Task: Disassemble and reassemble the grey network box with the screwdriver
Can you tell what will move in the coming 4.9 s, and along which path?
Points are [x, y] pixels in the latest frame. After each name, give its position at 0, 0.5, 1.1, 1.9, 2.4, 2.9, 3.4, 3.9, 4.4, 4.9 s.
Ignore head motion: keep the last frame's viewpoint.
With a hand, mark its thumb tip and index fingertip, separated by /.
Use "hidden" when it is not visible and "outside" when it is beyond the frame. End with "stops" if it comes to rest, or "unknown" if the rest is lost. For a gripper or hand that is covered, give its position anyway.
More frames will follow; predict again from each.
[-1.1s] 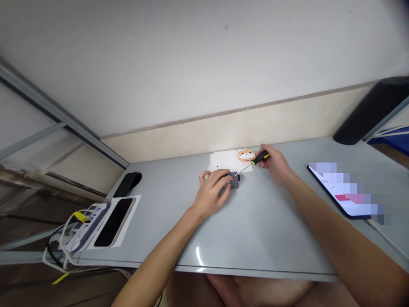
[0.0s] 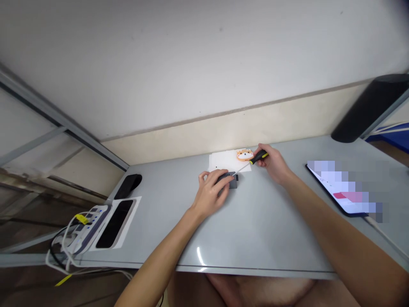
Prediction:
grey network box: [225, 181] [225, 181] [228, 183] [227, 180] [231, 186] [232, 185] stops
black and yellow screwdriver: [253, 160] [240, 159] [237, 163] [251, 150] [252, 155] [255, 157] [250, 161] [244, 164] stops
left hand: [224, 183]/[233, 179] [221, 187]/[234, 183] [224, 191]/[237, 190] [218, 178]/[214, 176] [223, 181]/[224, 178] [230, 192]/[230, 183] [215, 172]/[224, 180] [212, 185]/[220, 184] [210, 185]/[222, 182] [211, 182]/[223, 181]
right hand: [256, 144]/[256, 154] [243, 148]/[242, 156] [239, 154]/[239, 161] [259, 139]/[257, 148] [257, 143]/[253, 151] [262, 141]/[258, 151] [253, 143]/[253, 156] [248, 147]/[248, 159] stops

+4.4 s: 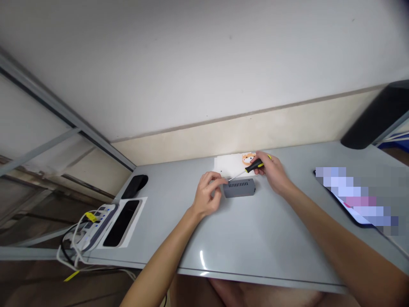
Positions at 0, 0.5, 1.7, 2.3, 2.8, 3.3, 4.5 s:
black and yellow screwdriver: [249, 169] [250, 168] [241, 167] [241, 166] [241, 167] [247, 161] [267, 164]
left hand: [216, 188]/[228, 186] [216, 185]/[228, 185] [217, 182]/[227, 181] [217, 182]/[227, 183] [223, 182]/[226, 185] [224, 181]/[227, 182] [220, 183]/[224, 183]
right hand: [253, 152]/[253, 164] [253, 151]/[253, 163] [244, 159]/[242, 165] [245, 159]/[242, 165] [244, 159]/[241, 165] [251, 152]/[249, 159] [273, 151]/[273, 158]

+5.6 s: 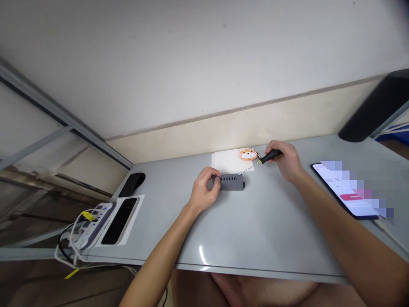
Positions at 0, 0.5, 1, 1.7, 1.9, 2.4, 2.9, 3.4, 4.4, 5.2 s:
black and yellow screwdriver: [263, 159] [265, 160] [256, 165] [242, 153] [247, 154] [242, 149] [245, 153] [246, 155] [228, 159] [232, 156]
left hand: [216, 178]/[220, 179] [216, 179]/[220, 179] [217, 179]/[220, 179] [225, 181]/[221, 179] stops
right hand: [270, 147]/[269, 153] [271, 147]/[269, 156] [259, 154]/[266, 165] [233, 141]/[237, 148] [242, 142]/[242, 133] [235, 144]/[244, 134] [254, 114]/[249, 132] [241, 122]/[251, 135] [226, 142]/[232, 141] [233, 139]/[238, 139]

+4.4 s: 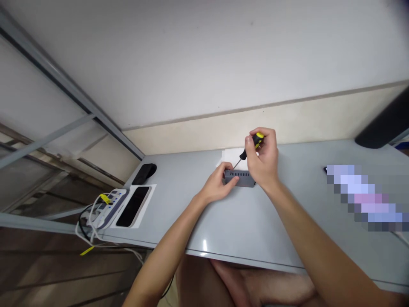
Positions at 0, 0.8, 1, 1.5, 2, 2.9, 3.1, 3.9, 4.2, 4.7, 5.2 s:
black and yellow screwdriver: [245, 153] [248, 152] [249, 151] [250, 151] [250, 152] [294, 139] [299, 137] [276, 175] [271, 179] [258, 182] [265, 171]
left hand: [236, 177]/[232, 171] [237, 178]/[233, 172] [237, 178]/[233, 172] [237, 179]/[233, 171] [237, 180]/[230, 175] [239, 183]/[235, 175] [241, 181]/[237, 172] [239, 179]/[241, 173] [239, 179]/[242, 176] [237, 177]/[241, 177] [244, 187]/[243, 179]
right hand: [246, 137]/[251, 136] [251, 135]/[256, 135] [254, 133]/[257, 135] stops

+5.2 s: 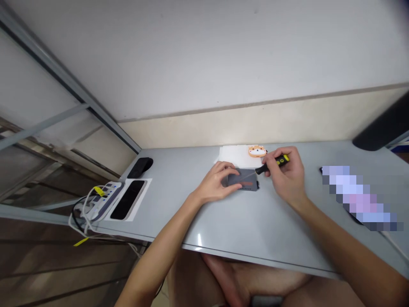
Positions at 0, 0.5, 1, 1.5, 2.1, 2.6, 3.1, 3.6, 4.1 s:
grey network box: [242, 179] [244, 179] [244, 179] [245, 179] [245, 179] [245, 179] [245, 182] [226, 188] [225, 188]
black and yellow screwdriver: [261, 169] [243, 184] [238, 185] [245, 179] [256, 166] [269, 158] [275, 159] [260, 168] [260, 168]
left hand: [240, 184]/[239, 176] [225, 166]/[229, 171] [224, 165]/[226, 173] [231, 175]/[230, 176] [231, 173]/[230, 175] [228, 155]/[229, 158] [240, 181]/[240, 170] [229, 177]/[236, 177] [235, 181]/[237, 179]
right hand: [264, 156]/[272, 159] [242, 181]/[244, 183] [235, 187]/[233, 190] [245, 176]/[246, 178] [259, 156]/[263, 160] [274, 148]/[276, 152] [277, 147]/[282, 151] [262, 157]/[265, 160] [260, 157]/[265, 161]

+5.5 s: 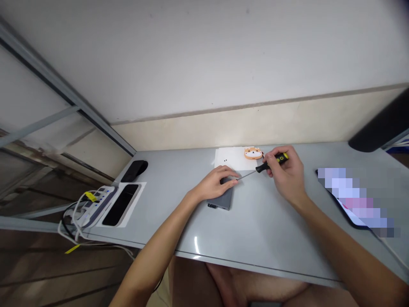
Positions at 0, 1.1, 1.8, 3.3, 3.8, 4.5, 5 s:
grey network box: [221, 194] [220, 193] [223, 190] [238, 187] stops
black and yellow screwdriver: [262, 167] [258, 165] [256, 174] [271, 163] [265, 166] stops
left hand: [236, 181]/[240, 181] [221, 164]/[223, 165] [232, 180]/[237, 179] [239, 179]/[241, 187] stops
right hand: [262, 154]/[270, 158] [262, 153]/[266, 158] [254, 160]/[260, 165] [282, 143]/[279, 146] [273, 155]/[275, 138] [279, 159]/[279, 156] [274, 159]/[279, 158]

